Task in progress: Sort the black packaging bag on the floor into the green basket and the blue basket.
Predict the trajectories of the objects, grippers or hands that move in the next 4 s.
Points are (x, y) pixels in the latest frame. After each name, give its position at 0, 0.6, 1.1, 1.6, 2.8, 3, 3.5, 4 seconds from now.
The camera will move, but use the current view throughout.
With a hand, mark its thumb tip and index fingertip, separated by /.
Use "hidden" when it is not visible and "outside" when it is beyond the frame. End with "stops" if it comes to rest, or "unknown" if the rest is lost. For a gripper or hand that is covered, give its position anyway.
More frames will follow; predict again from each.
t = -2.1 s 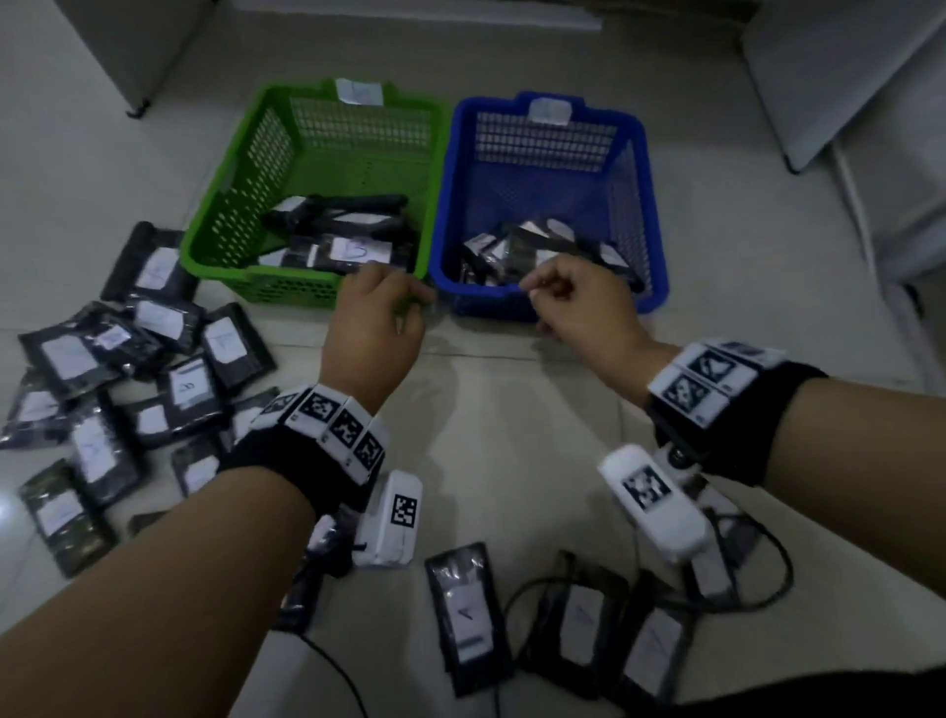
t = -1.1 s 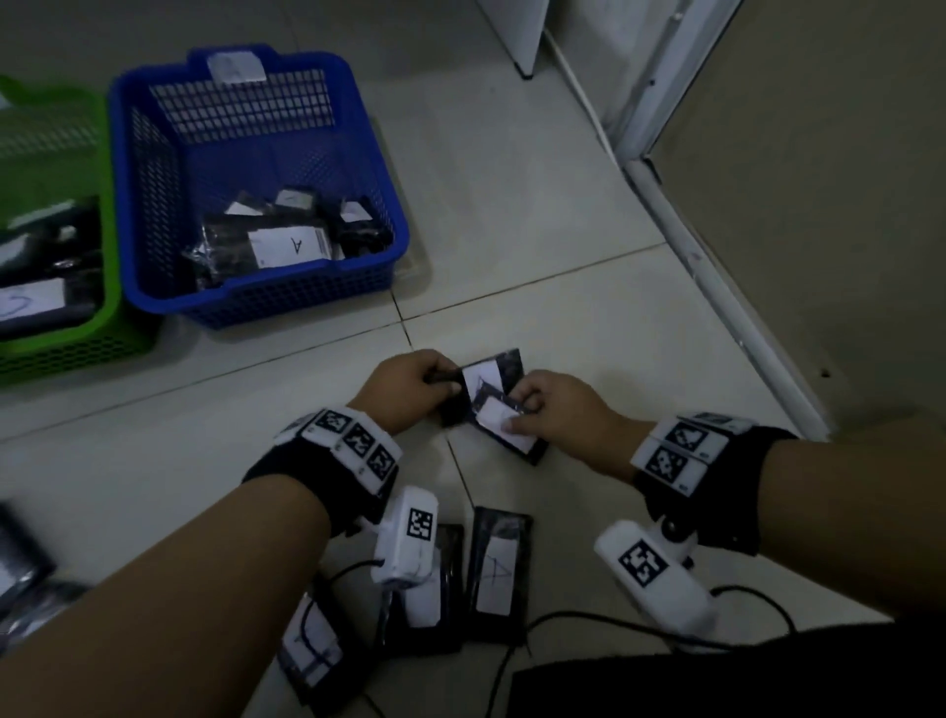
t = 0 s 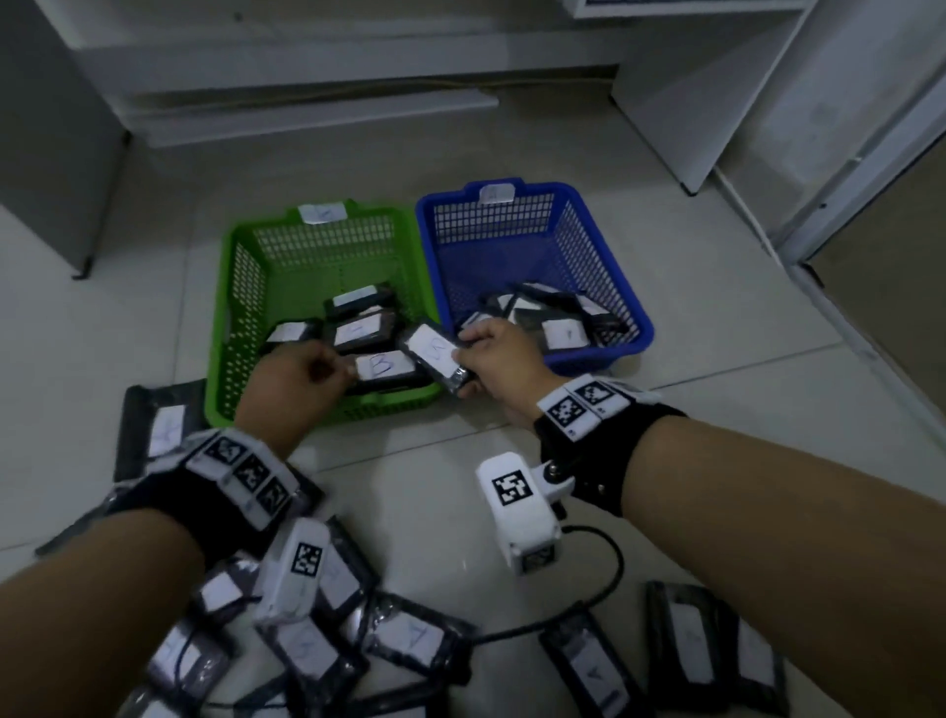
black bag with white label: (436, 352) (402, 345) stops
black bag with white label: (689, 644) (689, 644) (689, 644) (679, 639) (515, 305) (510, 314) (475, 321) (475, 321)
black bag with white label: (755, 654) (755, 654) (744, 638) (732, 613) (577, 301) stops
black bag with white label: (594, 669) (594, 669) (594, 669) (594, 669) (594, 669) (594, 669) (588, 672) (553, 650)
black bag with white label: (414, 637) (414, 637) (414, 637) (414, 637) (414, 637) (414, 637) (414, 637) (436, 628)
left hand: (351, 371)/(347, 378) (404, 389)/(398, 391) (658, 590)/(665, 562) (683, 651)/(663, 596) (497, 331)/(482, 296) (509, 358)/(493, 306) (474, 612)/(488, 580) (408, 655)/(424, 598)
right hand: (455, 358)/(460, 343) (516, 423)/(504, 399) (752, 621)/(749, 586) (734, 647)/(756, 639) (595, 368)/(593, 349) (608, 416)/(592, 406) (555, 673)/(584, 591) (538, 650)/(559, 648)

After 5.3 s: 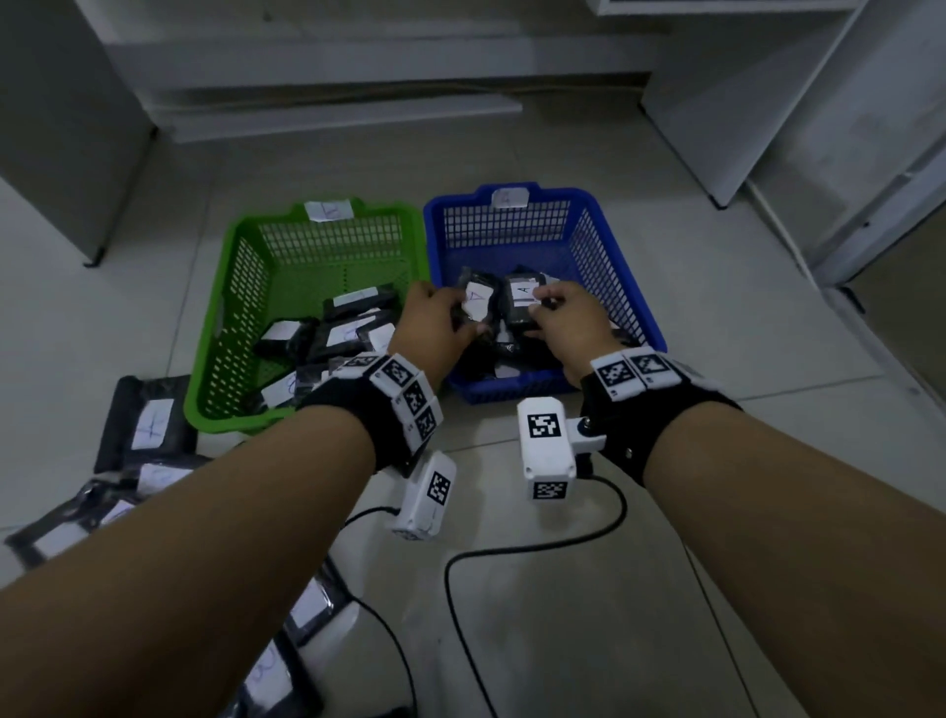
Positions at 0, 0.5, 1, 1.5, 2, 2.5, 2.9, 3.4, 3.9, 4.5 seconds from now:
black bag with white label: hidden hidden (294, 577) (298, 553) (280, 430) (315, 344) (306, 348) stops
black bag with white label: (214, 546) (214, 546) (214, 546) (235, 549) (191, 511) (272, 353) (264, 385) stops
black bag with white label: (245, 495) (245, 495) (245, 495) (245, 495) (245, 495) (245, 495) (245, 495) (241, 483) (216, 491) (458, 320)
small black bag with white label: (121, 510) (121, 510) (121, 510) (121, 510) (121, 510) (121, 512) (120, 513) (119, 514) (137, 521) (370, 347)
black bag with white label: hidden hidden (194, 601) (201, 594) (208, 587) stops
left hand: (478, 324)/(459, 295) (414, 388)/(429, 375) (185, 655)/(182, 583) (250, 609)/(213, 510) (169, 537)/(180, 498) (241, 375)/(247, 341) (181, 430)/(211, 392) (122, 540)/(62, 493) (109, 512)/(80, 496) (348, 315)/(327, 310)
right hand: (524, 311)/(524, 298) (501, 389)/(482, 370) (275, 625)/(318, 558) (298, 550)/(314, 538) (296, 419)/(290, 416) (329, 356)/(336, 338) (311, 392)/(292, 377) (240, 514)/(269, 457) (227, 507)/(234, 498) (464, 337)/(472, 321)

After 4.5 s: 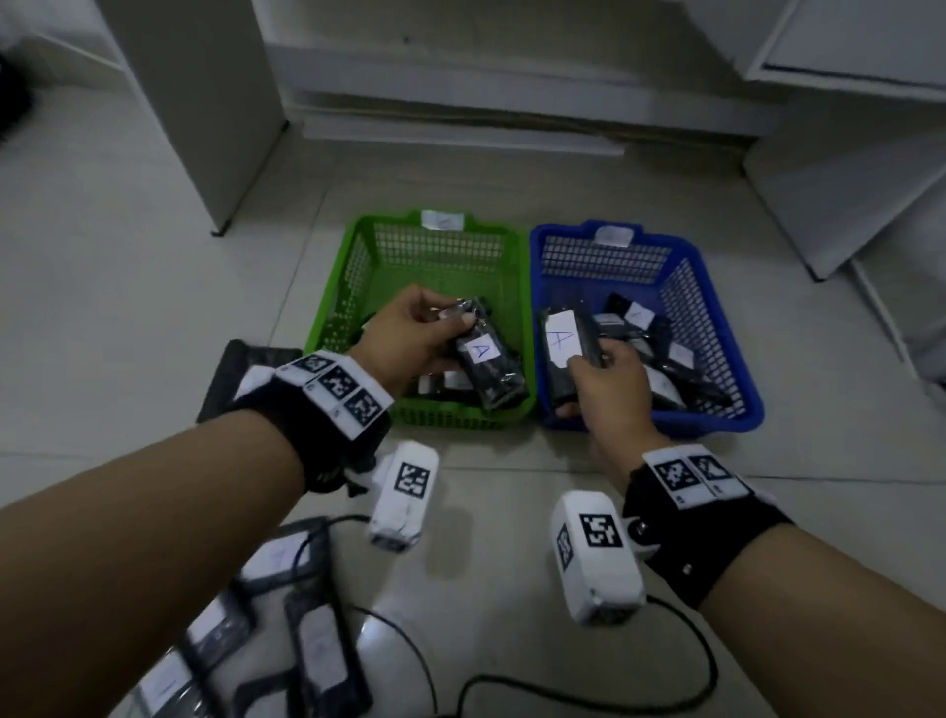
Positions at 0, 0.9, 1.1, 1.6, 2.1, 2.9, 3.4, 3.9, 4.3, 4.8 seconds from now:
black bag with white label: (269, 699) (269, 699) (269, 699) (269, 699) (269, 699) (269, 699) (269, 699) (269, 699) (269, 699) outside
black bag with white label: (324, 648) (324, 648) (324, 648) (319, 638) (409, 438) (416, 373) (419, 340) stops
black bag with white label: (566, 345) (609, 346) (609, 346) (609, 346) (609, 346) (609, 346) hidden hidden hidden hidden
small black bag with white label: (485, 355) (568, 363) stops
black bag with white label: (281, 555) (281, 555) (281, 555) (281, 553) (312, 494) (478, 350) (625, 334) (636, 337) stops
left hand: (471, 322)/(455, 313) (482, 380)/(494, 363) (342, 456)/(355, 450) (260, 581)/(261, 507) (304, 495)/(296, 483) (463, 366)/(464, 343) (621, 368)/(614, 332) (507, 405)/(519, 390) (258, 634)/(283, 607) outside/(294, 679)
right hand: (571, 362)/(579, 349) (575, 399)/(565, 387) (451, 471)/(432, 465) (298, 650)/(341, 602) (411, 415)/(414, 413) (579, 394)/(572, 368) (631, 456)/(657, 396) (560, 485)/(587, 407) (377, 587)/(369, 537) outside/(348, 710)

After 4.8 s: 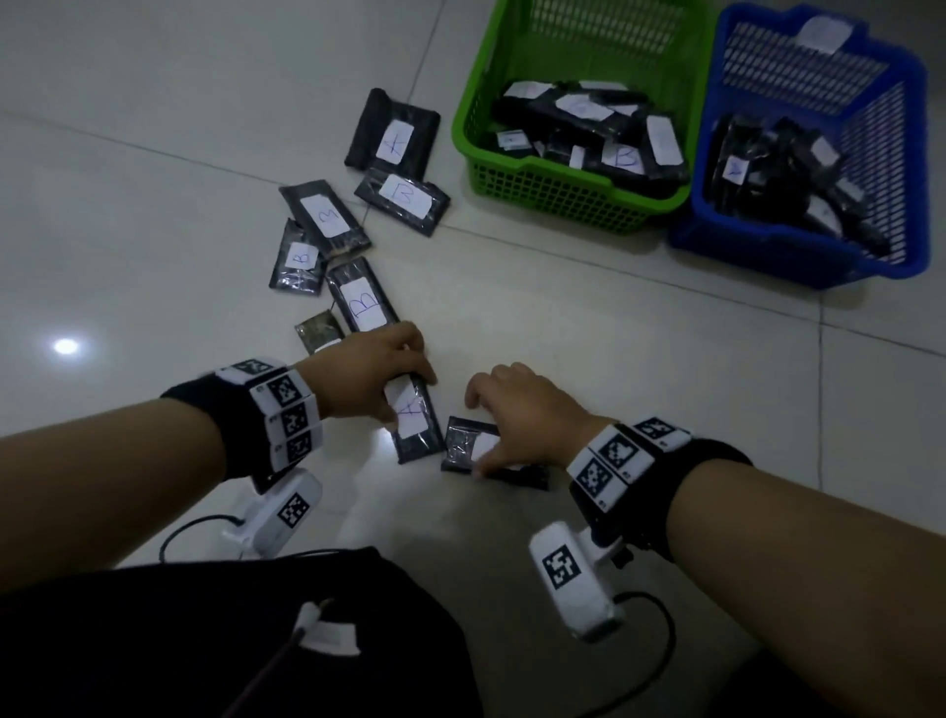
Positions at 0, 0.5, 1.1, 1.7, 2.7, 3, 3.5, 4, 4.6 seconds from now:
black bag with white label: (491, 452) (528, 334) (593, 120) hidden hidden hidden hidden hidden hidden
black bag with white label: (409, 410) (455, 283) (555, 62) (741, 53) (819, 170) (819, 170) (819, 170) hidden hidden
black bag with white label: (325, 216) (325, 216) (325, 216) (325, 216) (325, 216) (325, 216) (325, 216) (328, 216) (389, 96)
black bag with white label: (404, 197) (404, 197) (404, 197) (404, 197) (404, 197) (404, 197) (404, 197) (387, 194) (479, 88)
left hand: (394, 426)/(431, 380) (444, 287)/(442, 278) (532, 84)/(537, 76) (731, 70)/(732, 49) (629, 209)/(622, 195) (597, 221)/(615, 204) (321, 185)/(337, 175) (342, 239)/(287, 176) (377, 92)/(366, 75)
right hand: (472, 477)/(472, 409) (524, 323)/(536, 302) (596, 133)/(617, 102) (748, 191)/(781, 113) (726, 231)/(717, 212) (698, 246)/(695, 216) (426, 231)/(406, 203) (417, 210)/(405, 159) (491, 101)/(503, 62)

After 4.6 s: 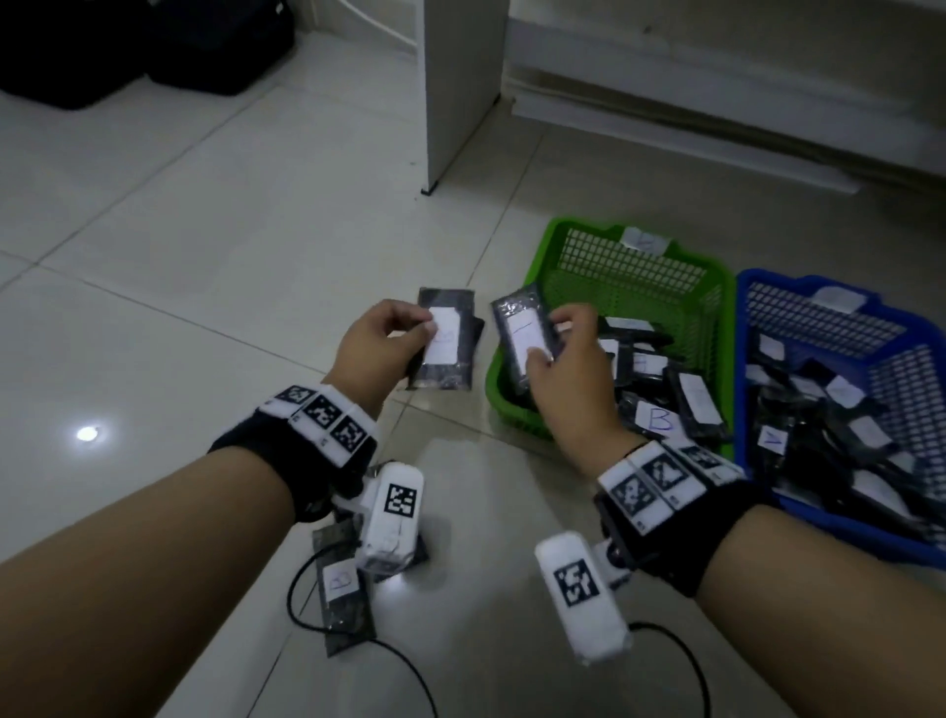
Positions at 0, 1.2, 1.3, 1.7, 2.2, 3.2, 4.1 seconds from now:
black bag with white label: (442, 338) (533, 362) stops
black bag with white label: (526, 336) (584, 342) stops
small black bag with white label: hidden (332, 451) (333, 450) (353, 440) (401, 370) (575, 367) (575, 367)
black bag with white label: hidden (384, 516) (383, 513) (382, 512) (451, 440) (641, 348) (641, 348)
olive-black bag with white label: (343, 585) (343, 585) (343, 585) (343, 585) (343, 585) (343, 585) (365, 561)
left hand: (431, 330)/(424, 319) (335, 477)/(306, 424) (338, 486)/(305, 431) (342, 466)/(332, 462) (393, 402)/(403, 396) (499, 410)/(518, 387) (324, 550)/(338, 524)
right hand: (537, 350)/(551, 321) (380, 525)/(413, 482) (375, 537)/(412, 490) (385, 530)/(418, 492) (448, 444)/(468, 425) (616, 437)/(605, 389) (426, 485)/(415, 436)

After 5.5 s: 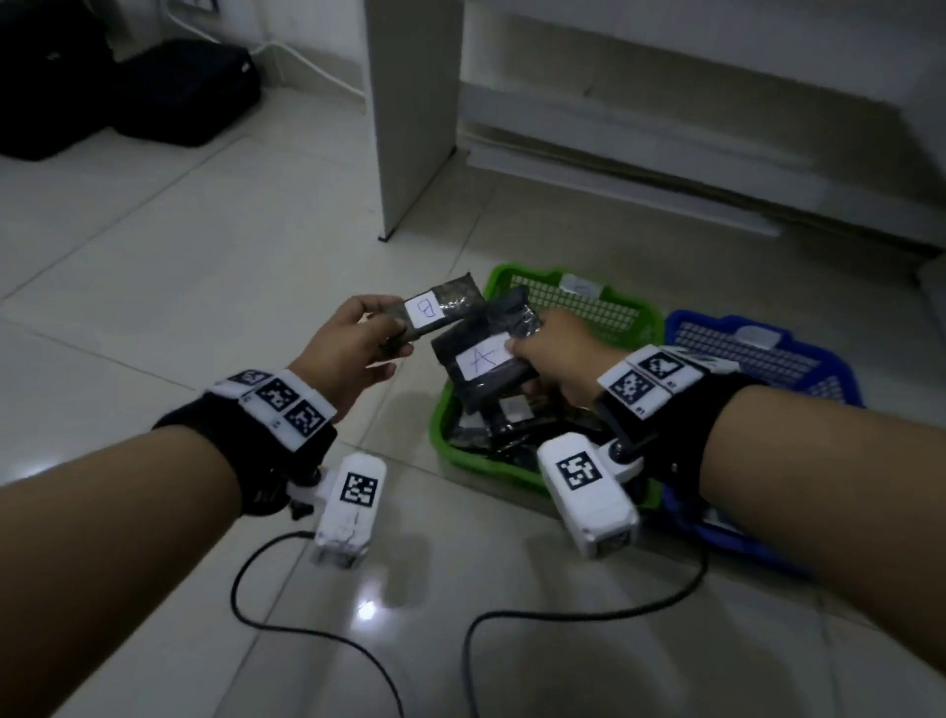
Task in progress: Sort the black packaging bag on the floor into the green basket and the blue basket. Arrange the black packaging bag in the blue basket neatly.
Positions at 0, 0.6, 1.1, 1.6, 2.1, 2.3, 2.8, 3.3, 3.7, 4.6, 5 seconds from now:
olive-black bag with white label: (436, 306) (595, 398) hidden hidden hidden hidden hidden hidden hidden hidden hidden
wide black bag labelled A: (486, 352) (711, 381) (772, 380) (749, 370) (735, 371) (745, 375) (725, 371) (727, 366) (728, 363) (721, 384) (736, 382)
left hand: (411, 326)/(412, 307) (562, 389)/(557, 377) (675, 373)/(681, 375) (680, 376)/(680, 377) (703, 368)/(699, 371) (721, 375)/(712, 377) (700, 394)/(721, 395) (708, 396)/(723, 390) (702, 385)/(717, 379) (709, 416)/(699, 415) (718, 416)/(704, 400)
right hand: (521, 346)/(527, 350) (759, 391)/(740, 383) (818, 390)/(796, 386) (780, 393)/(778, 380) (804, 404)/(786, 404) (782, 412)/(769, 398) (749, 421)/(750, 418) (712, 359)/(706, 371) (723, 387)/(708, 378) (769, 450)/(757, 427) (785, 428)/(791, 429)

